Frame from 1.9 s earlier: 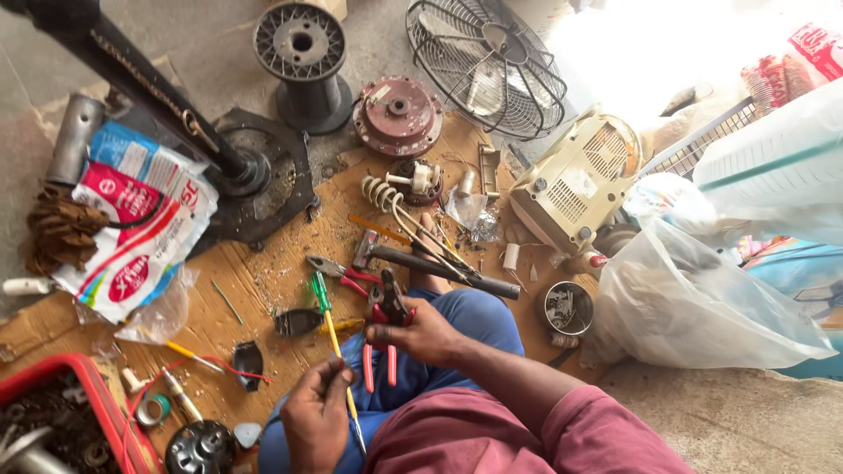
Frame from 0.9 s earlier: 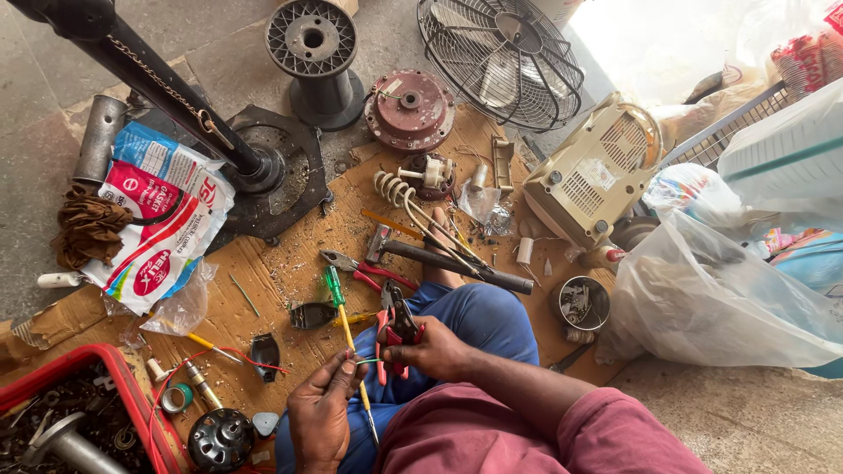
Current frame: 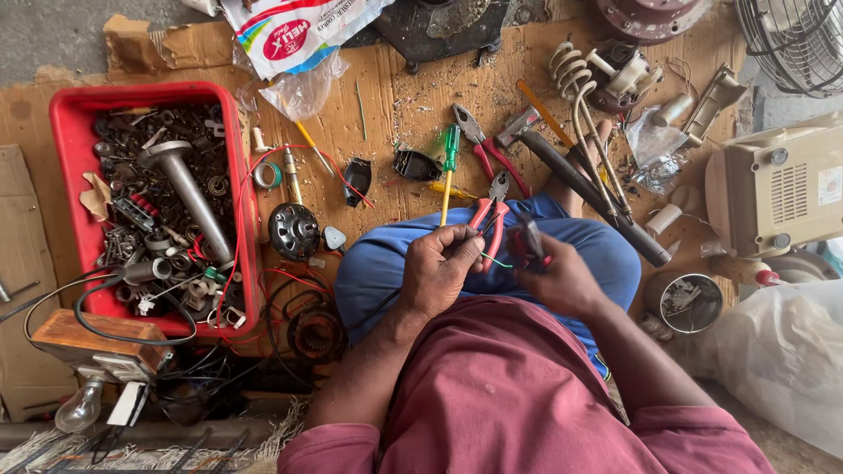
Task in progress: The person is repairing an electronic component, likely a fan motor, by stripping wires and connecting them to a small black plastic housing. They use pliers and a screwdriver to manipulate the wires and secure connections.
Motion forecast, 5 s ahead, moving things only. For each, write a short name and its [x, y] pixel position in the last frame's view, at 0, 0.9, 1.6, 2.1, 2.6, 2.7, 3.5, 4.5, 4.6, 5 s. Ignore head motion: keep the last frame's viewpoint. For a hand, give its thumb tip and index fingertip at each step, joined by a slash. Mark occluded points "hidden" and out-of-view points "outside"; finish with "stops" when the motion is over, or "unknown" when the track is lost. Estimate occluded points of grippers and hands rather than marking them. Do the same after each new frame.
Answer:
red-handled wire stripper: [529, 245] [507, 261] [503, 256] [498, 249] [500, 247] [500, 247] [493, 269] [604, 284] stops
black power cord with green and red wires: [474, 250] [475, 238] [472, 235] [473, 238] [473, 242] [473, 242] [459, 247] [447, 270] [448, 270] [462, 267]
left hand: [481, 240]/[484, 238] [483, 239]/[486, 239] [477, 235]/[478, 227] [480, 237]/[484, 237] [480, 241]/[485, 240] [481, 241]/[485, 240] [475, 248]/[479, 245] [465, 255]/[466, 252] [466, 258]/[467, 254] [472, 261]/[475, 258]
right hand: [518, 272]/[514, 244] [512, 281]/[504, 235] [510, 277]/[502, 234] [508, 281]/[503, 224] [517, 272]/[512, 228] [517, 270]/[512, 228] [497, 306]/[474, 279] [525, 269]/[517, 245] [508, 269]/[499, 239] [497, 265]/[489, 253]

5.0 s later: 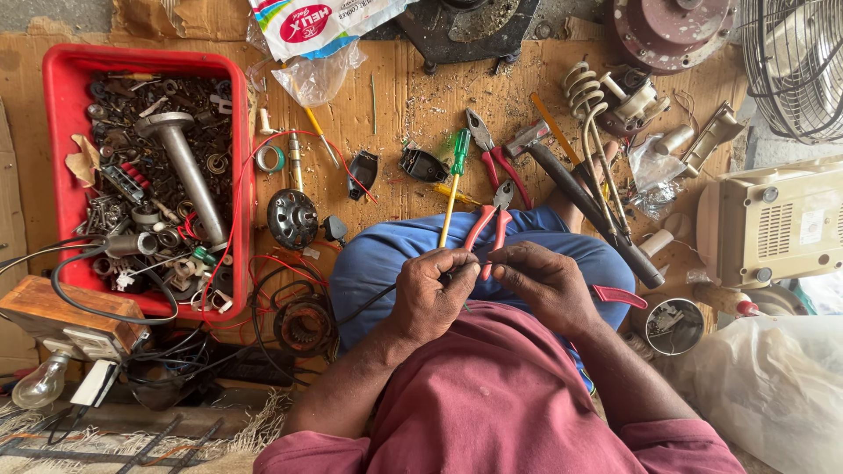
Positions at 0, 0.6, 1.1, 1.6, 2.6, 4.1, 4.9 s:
black power cord with green and red wires: [464, 271] [465, 275] [471, 271] [463, 263] [399, 272] [463, 180] [465, 227]
left hand: [476, 267]/[478, 263] [475, 270]/[478, 267] [479, 267]/[481, 260] [476, 265]/[474, 258] [415, 263]/[418, 255] [460, 185]/[469, 174] [463, 231]/[464, 228]
right hand: [499, 272]/[491, 260] [495, 276]/[486, 266] [508, 265]/[505, 261] [485, 273]/[478, 258] [554, 214]/[555, 209] [476, 180]/[487, 185] [490, 237]/[481, 220]

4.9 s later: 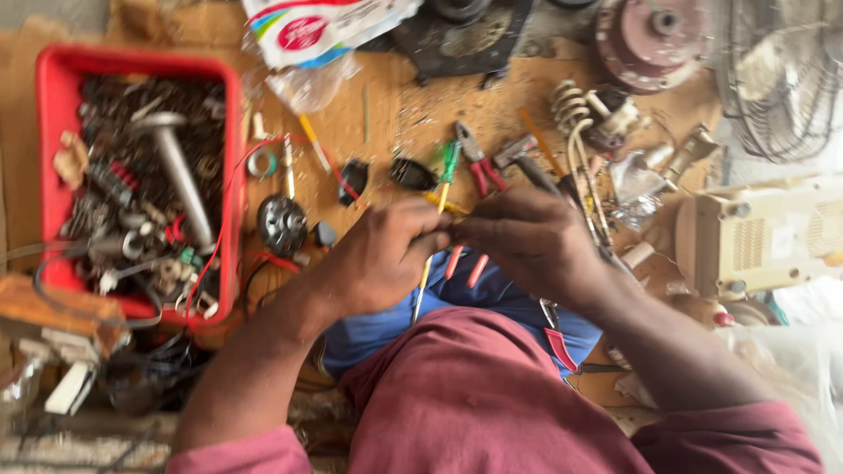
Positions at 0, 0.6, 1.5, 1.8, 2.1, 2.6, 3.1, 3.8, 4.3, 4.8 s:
black power cord with green and red wires: [448, 232] [472, 250] [471, 258] [463, 265] [468, 268] [465, 257] [462, 259] [458, 257] [453, 266] [442, 248]
left hand: [446, 235]/[448, 232] [468, 258]/[465, 252] [471, 263]/[470, 258] [464, 259]/[466, 252] [470, 264]/[472, 260] [467, 260]/[467, 252] [465, 258]/[464, 251] [461, 261]/[461, 258] [464, 262]/[465, 265] [445, 249]/[444, 244]
right hand: [472, 242]/[464, 225] [484, 241]/[491, 258] [487, 266]/[487, 260] [488, 260]/[485, 270] [490, 256]/[491, 274] [489, 261]/[486, 251] [483, 247]/[477, 265] [483, 254]/[480, 252] [473, 235]/[481, 240] [586, 195]/[593, 203]

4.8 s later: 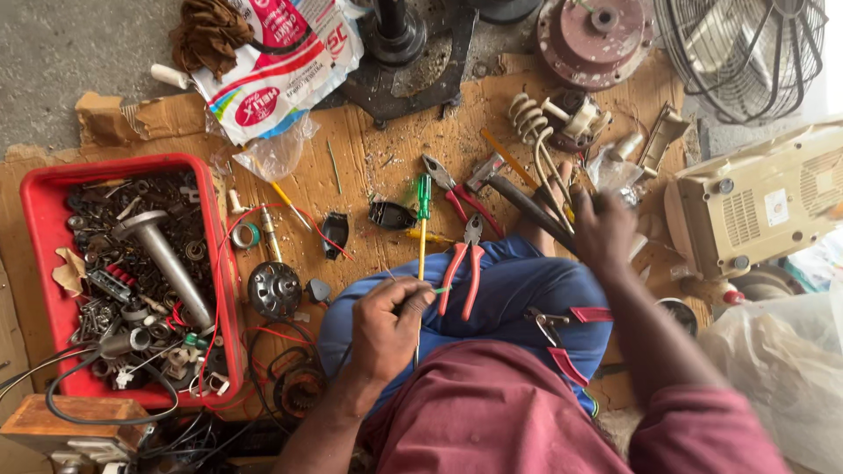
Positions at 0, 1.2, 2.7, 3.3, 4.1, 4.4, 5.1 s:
black power cord with green and red wires: [427, 292] [301, 377] [359, 278] [354, 253] [357, 249] [358, 242] [357, 229]
coiled metal heating element: [545, 161] [377, 298] [369, 261] [361, 253] [348, 254] [355, 246] [356, 242]
left hand: [430, 293]/[428, 287] [295, 376]/[290, 366] [359, 277]/[354, 265] [351, 261]/[344, 248] [368, 252]/[364, 238] [363, 245]/[357, 234] [363, 230]/[357, 220]
right hand: [565, 201]/[575, 206] [448, 284]/[426, 282] [375, 259]/[365, 245] [392, 244]/[363, 224] [368, 232]/[362, 222] [379, 223]/[369, 218] [373, 234]/[369, 227]

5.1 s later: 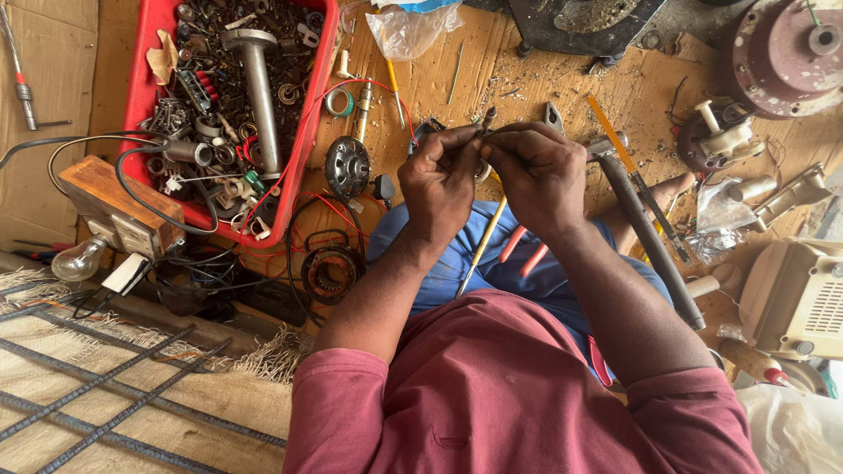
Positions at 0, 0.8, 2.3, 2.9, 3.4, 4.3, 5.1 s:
black power cord with green and red wires: [474, 140] [475, 130] [474, 146] [494, 167] [498, 187] [497, 172] [481, 189]
coiled metal heating element: [485, 147] [485, 141] [480, 141] [493, 149] [502, 148] [497, 145] [484, 169]
left hand: [477, 145]/[477, 132] [475, 133]/[479, 109] [462, 133]/[462, 126] [481, 157]/[479, 145] [492, 159]/[498, 138] [488, 160]/[478, 148] [493, 203]/[496, 185]
right hand: [489, 151]/[488, 143] [504, 165]/[481, 125] [483, 152]/[472, 152] [494, 169]/[484, 169] [504, 173]/[497, 170] [497, 172]/[491, 166] [520, 192]/[514, 171]

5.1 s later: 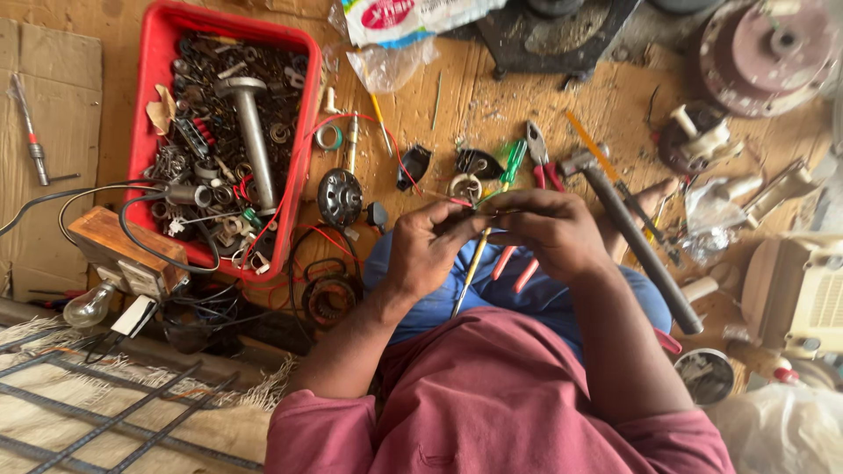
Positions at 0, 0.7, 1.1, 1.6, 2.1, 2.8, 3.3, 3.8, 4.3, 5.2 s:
red-handled wire stripper: [666, 342] [666, 342] [666, 342] [666, 342] [666, 342] [666, 342] [637, 338] [615, 346] [572, 313] [537, 282]
black power cord with green and red wires: [466, 211] [446, 247] [470, 263] [472, 268] [496, 274] [482, 271] [454, 236] [448, 229] [486, 248] [501, 264]
coiled metal heating element: [465, 192] [458, 252] [456, 267] stops
left hand: [479, 223]/[480, 206] [456, 259]/[461, 248] [479, 276]/[482, 268] [481, 279]/[484, 276] [496, 286]/[502, 277] [485, 279]/[490, 273] [457, 246]/[463, 237] [454, 234]/[461, 236] [490, 249]/[494, 251] [515, 270]/[517, 267]
right hand: [505, 210]/[498, 191] [494, 276]/[471, 264] [502, 268]/[493, 261] [513, 284]/[506, 257] [520, 265]/[517, 253] [611, 322]/[624, 303] [670, 356]/[674, 346] [595, 355]/[616, 325] [552, 323]/[574, 275] [531, 295]/[555, 247]

